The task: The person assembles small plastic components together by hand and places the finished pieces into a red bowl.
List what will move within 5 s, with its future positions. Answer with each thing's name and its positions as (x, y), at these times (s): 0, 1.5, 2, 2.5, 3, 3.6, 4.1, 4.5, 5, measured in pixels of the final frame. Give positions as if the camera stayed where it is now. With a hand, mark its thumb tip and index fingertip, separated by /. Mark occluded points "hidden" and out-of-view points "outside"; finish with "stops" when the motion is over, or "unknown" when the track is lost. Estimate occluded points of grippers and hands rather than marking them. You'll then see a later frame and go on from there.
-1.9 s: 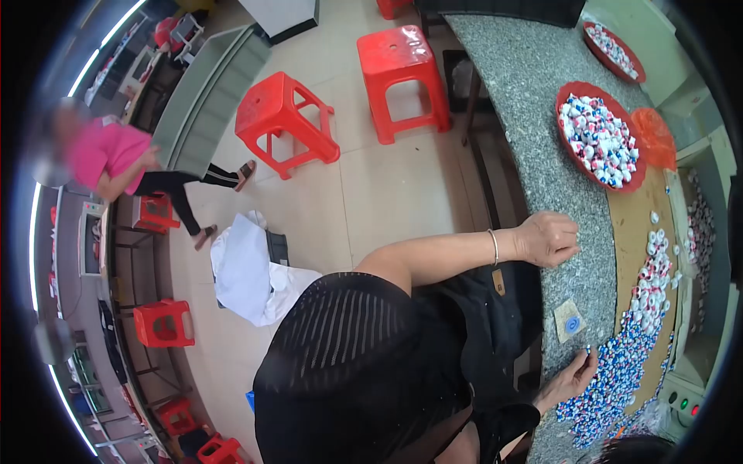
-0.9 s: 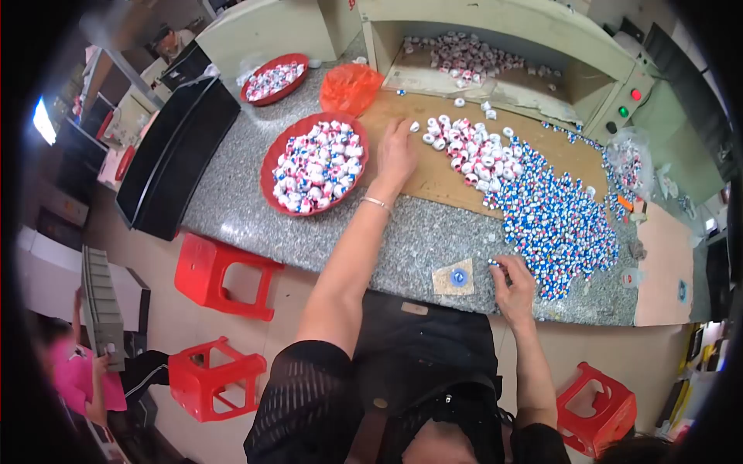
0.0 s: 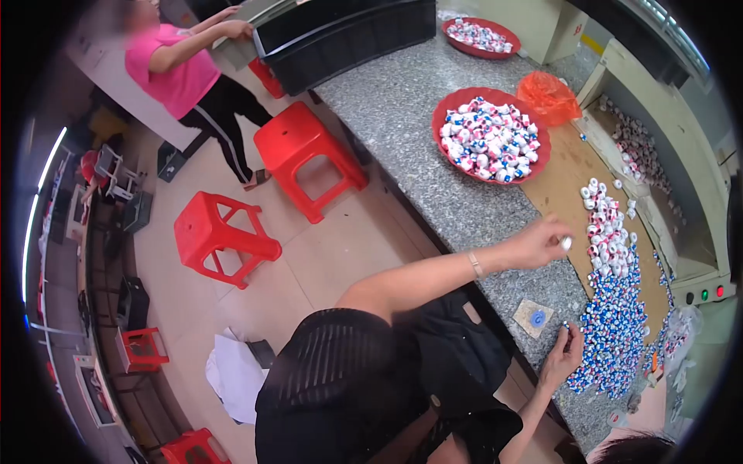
white and pink plastic shell: (567, 242) (522, 312) (512, 315) hidden hidden hidden hidden hidden hidden
small blue plastic component: (565, 325) (541, 316) (532, 322) hidden hidden hidden hidden hidden hidden
left hand: (561, 251)/(571, 235) (521, 314)/(540, 303) (521, 318)/(534, 318) (501, 183)/(509, 166) (505, 251)/(517, 242) (497, 242)/(506, 233) (596, 292)/(612, 276) unknown
right hand: (564, 330)/(568, 325) (541, 322)/(540, 315) (535, 328)/(532, 318) (587, 320)/(588, 314) (576, 326)/(578, 322) (574, 341)/(582, 336) (571, 348)/(580, 343) (567, 345)/(575, 341) (568, 341)/(575, 335)

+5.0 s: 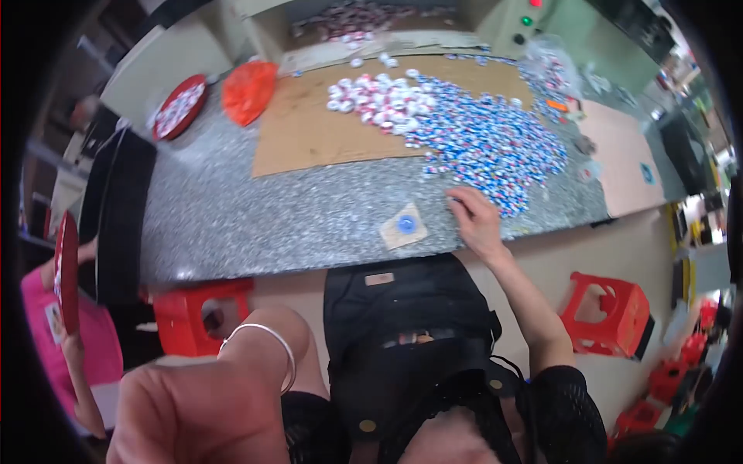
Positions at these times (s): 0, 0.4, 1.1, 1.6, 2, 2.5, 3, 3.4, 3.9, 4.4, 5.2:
pile of white and pink plastic shells: (383, 101) (383, 101) (394, 115) (383, 134) (371, 128) stops
small blue plastic component: (455, 201) (451, 200) hidden hidden hidden (441, 207) (451, 203) (451, 201) (453, 203) (452, 198) (453, 195)
right hand: (452, 202)/(450, 192) (450, 207)/(450, 197) (382, 58)/(381, 61) (353, 90)/(351, 96) (387, 95)/(387, 92) (448, 213)/(442, 205) (453, 208)/(449, 199) (457, 203)/(452, 193) (455, 207)/(450, 197) (457, 200)/(453, 189) (457, 200)/(456, 191)

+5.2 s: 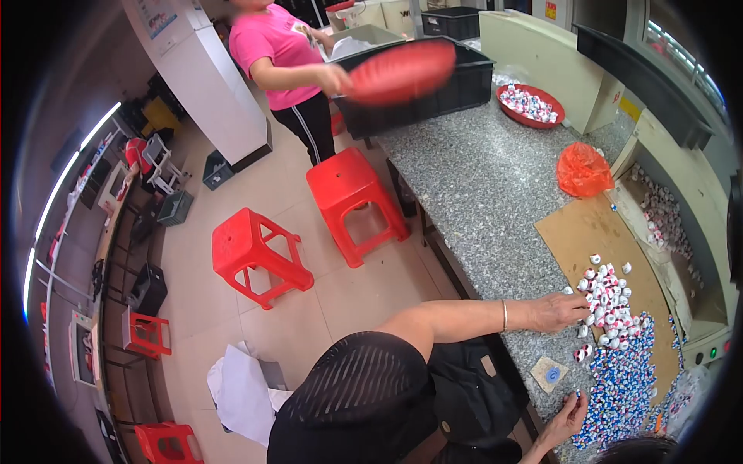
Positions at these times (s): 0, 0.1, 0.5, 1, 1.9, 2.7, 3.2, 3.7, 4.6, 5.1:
large red scalloped bowl: hidden hidden (472, 159) (472, 159) (472, 159) (472, 159) (500, 185) (504, 191) stops
white and pink plastic shell: hidden hidden hidden (534, 337) (539, 379) (477, 156) (513, 207) (523, 218) stops
small blue plastic component: (578, 393) (576, 394) (568, 394) (556, 383) (549, 382) (487, 155) (509, 187) (528, 220) stops
white and pink plastic shell: (568, 291) (568, 291) (568, 291) (568, 291) (568, 291) (568, 291) (568, 291) (572, 303) (547, 355) (549, 379)
small blue plastic component: hidden hidden hidden hidden hidden hidden (601, 355) (580, 395) (567, 369) (552, 383)
left hand: (572, 321)/(586, 315) (573, 322)/(587, 316) (570, 322)/(586, 319) (533, 346)/(546, 332) (536, 382)/(553, 376) (487, 165)/(484, 153) (519, 220)/(525, 209) (567, 310)/(579, 305) (536, 361)/(550, 350) (536, 379)/(545, 385)
right hand: (575, 398)/(580, 393) (574, 398)/(579, 393) (568, 400)/(573, 394) (558, 390)/(563, 383) (552, 386)/(554, 379) (594, 370)/(599, 364) (593, 374)/(597, 366) (572, 403)/(576, 399) (562, 379)/(565, 373) (543, 387)/(545, 382)

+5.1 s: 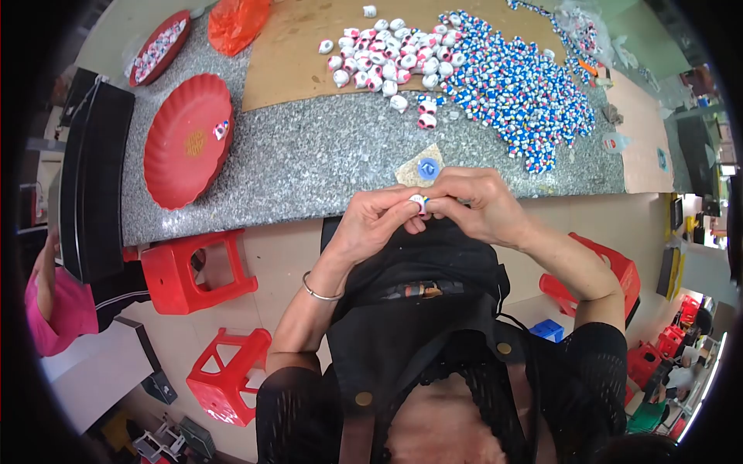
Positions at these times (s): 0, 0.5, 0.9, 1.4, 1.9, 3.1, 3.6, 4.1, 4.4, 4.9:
white and pink plastic shell: (417, 204) (207, 163) (170, 173) stops
small blue plastic component: (426, 203) (206, 159) (173, 173) stops
white and pink plastic shell: (426, 121) (426, 121) (406, 147) (375, 190) (372, 188) (207, 157) (190, 176) stops
small blue plastic component: hidden hidden hidden (479, 154) (422, 169) (216, 150) hidden hidden hidden hidden
white and pink plastic shell: (398, 103) (398, 103) (398, 103) (398, 103) (398, 103) (398, 103) (386, 137) (371, 176) (368, 185) (378, 184)
small blue plastic component: hidden hidden hidden hidden hidden hidden (467, 155) (475, 167) (439, 173) (426, 167)
left hand: (414, 206)/(431, 196) (209, 164)/(202, 144) (443, 125)/(439, 110) (377, 205)/(381, 176) (379, 200)/(377, 175) (215, 164)/(207, 147) (407, 113)/(406, 101) (372, 190)/(373, 163) (370, 202)/(365, 172) (380, 197)/(375, 174)
right hand: (430, 205)/(425, 200) (484, 122)/(476, 117) (481, 133)/(474, 124) (482, 158)/(479, 150) (445, 176)/(435, 171) (496, 142)/(477, 127) (471, 161)/(467, 147) (484, 172)/(475, 160) (450, 177)/(443, 169) (439, 170)/(436, 163)

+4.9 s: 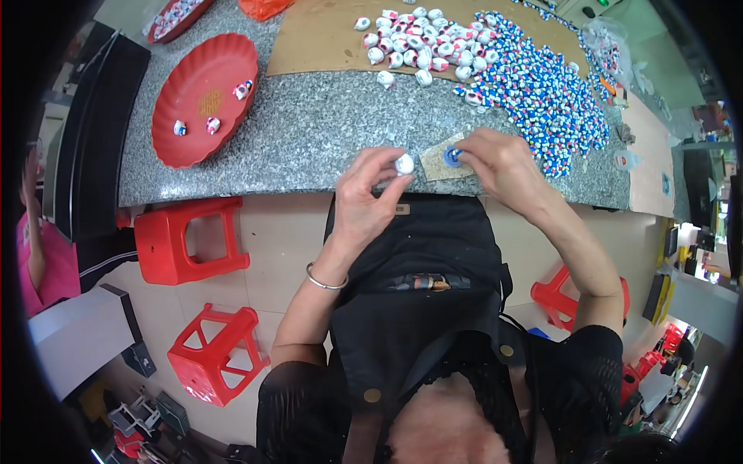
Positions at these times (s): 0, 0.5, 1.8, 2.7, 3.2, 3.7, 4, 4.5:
white and pink plastic shell: (404, 164) (442, 193) (208, 121) stops
small blue plastic component: (455, 153) (459, 191) hidden hidden hidden hidden hidden hidden
white and pink plastic shell: hidden hidden hidden (384, 163) (417, 159) (447, 175) (443, 182) (438, 170)
small blue plastic component: hidden hidden hidden hidden (468, 149) (463, 170) (462, 182) (452, 171)
left hand: (405, 177)/(404, 153) (442, 193)/(457, 180) (469, 105)/(482, 92) (390, 168)/(396, 145) (425, 173)/(424, 141) (452, 187)/(463, 156) (449, 186)/(462, 175) (432, 164)/(456, 163)
right hand: (468, 158)/(465, 150) (464, 197)/(456, 189) (515, 162)/(515, 158) (470, 164)/(467, 160) (472, 157)/(471, 147) (471, 174)/(462, 168) (469, 188)/(465, 176) (457, 179)/(454, 170)

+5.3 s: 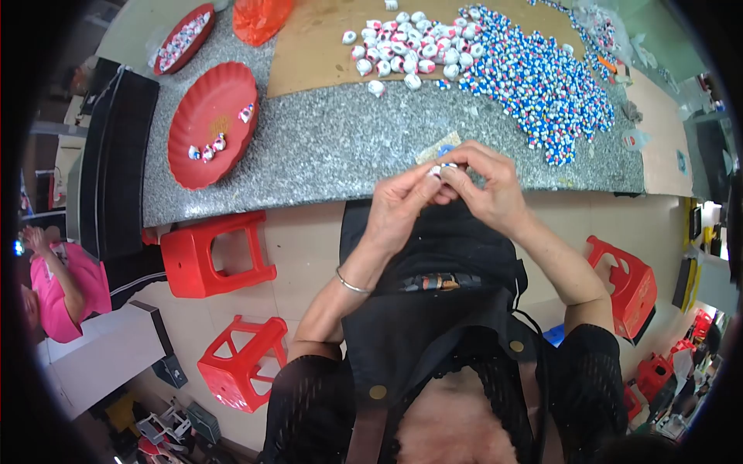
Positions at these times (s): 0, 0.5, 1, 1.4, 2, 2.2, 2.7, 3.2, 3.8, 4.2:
white and pink plastic shell: (434, 172) (237, 127) (208, 121) stops
small blue plastic component: (446, 167) (247, 124) (201, 109) hidden hidden hidden hidden hidden hidden hidden
white and pink plastic shell: (376, 88) (376, 88) (382, 91) (392, 153) (368, 134) (363, 129) (352, 121) stops
small blue plastic component: (442, 85) (442, 85) (444, 87) (429, 90) (417, 88) (434, 95) (482, 119) (485, 132) (488, 147) (490, 148)
left hand: (435, 178)/(449, 162) (232, 125)/(221, 110) (386, 97)/(381, 78) (403, 169)/(403, 142) outside outside (360, 129)/(352, 108) stops
right hand: (446, 170)/(445, 164) (499, 117)/(495, 108) (454, 94)/(453, 87) (439, 94)/(428, 78) (420, 93)/(419, 79) (417, 93)/(415, 81) (490, 127)/(483, 116) (483, 149)/(480, 135) (489, 152)/(489, 140) (490, 153)/(491, 144)

